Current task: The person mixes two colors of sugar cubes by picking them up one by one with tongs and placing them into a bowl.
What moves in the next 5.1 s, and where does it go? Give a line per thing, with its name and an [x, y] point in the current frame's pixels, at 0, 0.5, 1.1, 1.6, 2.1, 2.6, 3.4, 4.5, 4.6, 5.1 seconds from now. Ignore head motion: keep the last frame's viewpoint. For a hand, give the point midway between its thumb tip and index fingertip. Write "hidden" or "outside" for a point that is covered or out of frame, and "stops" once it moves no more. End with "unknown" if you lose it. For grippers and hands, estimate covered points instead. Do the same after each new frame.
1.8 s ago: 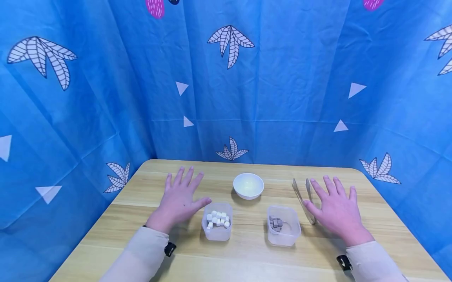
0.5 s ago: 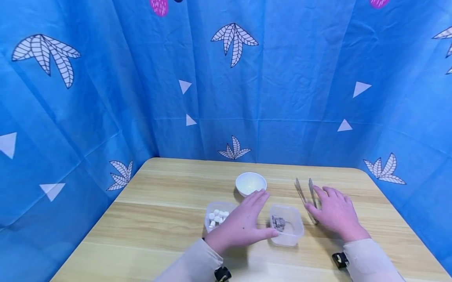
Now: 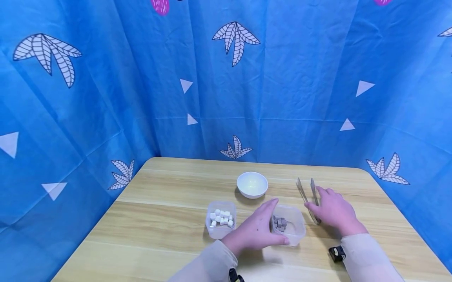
metal tongs: [309, 200] [310, 199] [310, 198] [313, 197] [315, 193] [309, 193] [306, 209] [299, 214] [299, 214] [302, 210]
right hand: [309, 196] [310, 201] [312, 204] [317, 201] [315, 194] [314, 195] [310, 210] [303, 215] [303, 215] [307, 212]

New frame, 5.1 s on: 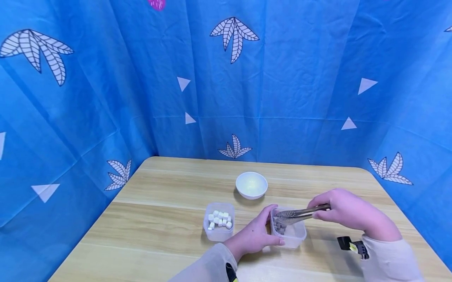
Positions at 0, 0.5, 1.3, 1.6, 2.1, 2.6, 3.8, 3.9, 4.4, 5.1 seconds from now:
metal tongs: [302, 213] [308, 206] [297, 186] [290, 189] [285, 191] [289, 191] [307, 196] [307, 197] [308, 206] [300, 214]
brown sugar cube: [279, 219] [282, 208] [272, 182] [267, 184] [265, 187] [250, 190] stops
right hand: [308, 214] [313, 207] [302, 190] [294, 193] [290, 195] [294, 194] [312, 198] [312, 200] [313, 206] [305, 215]

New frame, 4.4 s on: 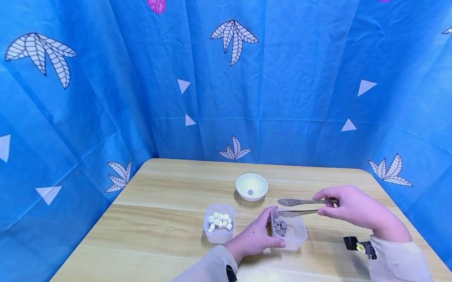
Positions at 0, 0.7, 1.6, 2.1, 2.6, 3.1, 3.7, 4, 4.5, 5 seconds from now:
metal tongs: [307, 207] [300, 215] [299, 212] [297, 216] [298, 214] [304, 205] [293, 189] [288, 189] stops
brown sugar cube: hidden hidden hidden hidden [277, 217] [277, 207] [267, 186] [265, 185] [263, 187] [250, 191]
right hand: [313, 207] [305, 217] [303, 215] [301, 218] [303, 216] [311, 206] [299, 193] [293, 192] [289, 195] [290, 195]

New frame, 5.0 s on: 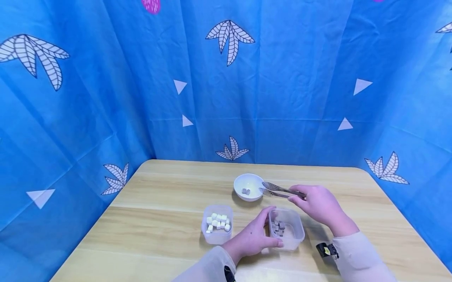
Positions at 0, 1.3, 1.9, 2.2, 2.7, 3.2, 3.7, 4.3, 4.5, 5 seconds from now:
metal tongs: [283, 191] [300, 215] [297, 219] [297, 220] [302, 214] [298, 201] [290, 188] [281, 189] [281, 189] [284, 191]
brown sugar cube: hidden hidden hidden hidden [281, 218] [274, 201] [266, 185] [262, 185] [261, 189] [250, 193]
right hand: [288, 195] [304, 216] [303, 221] [302, 222] [306, 217] [304, 203] [296, 192] [287, 194] stops

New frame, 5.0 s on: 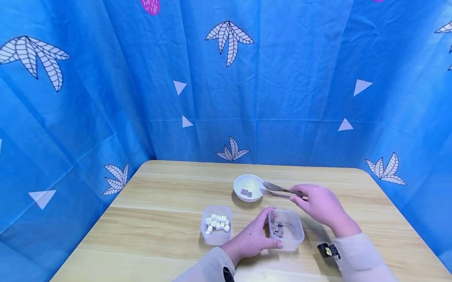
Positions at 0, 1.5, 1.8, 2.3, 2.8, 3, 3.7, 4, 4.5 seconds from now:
metal tongs: [284, 192] [299, 215] [295, 220] [293, 222] [296, 218] [299, 214] [296, 196] [291, 187] [283, 191]
brown sugar cube: hidden hidden hidden hidden [276, 223] [276, 219] [269, 193] [266, 182] [263, 185]
right hand: [289, 196] [305, 215] [300, 221] [298, 222] [300, 218] [303, 216] [302, 199] [297, 193] [289, 196]

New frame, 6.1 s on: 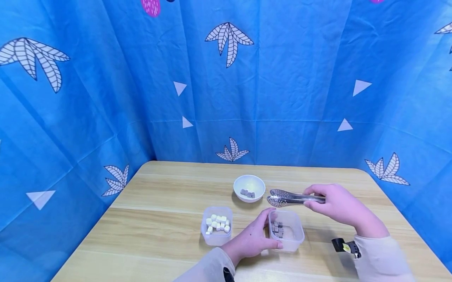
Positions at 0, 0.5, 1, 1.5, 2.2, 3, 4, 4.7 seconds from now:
metal tongs: [296, 199] [299, 211] [296, 217] [293, 220] [295, 219] [298, 205] [282, 191] [285, 192]
brown sugar cube: hidden hidden hidden hidden [276, 224] [272, 207] [263, 186] [255, 196]
right hand: [302, 201] [306, 213] [303, 218] [298, 222] [300, 219] [305, 207] [288, 196] [290, 196]

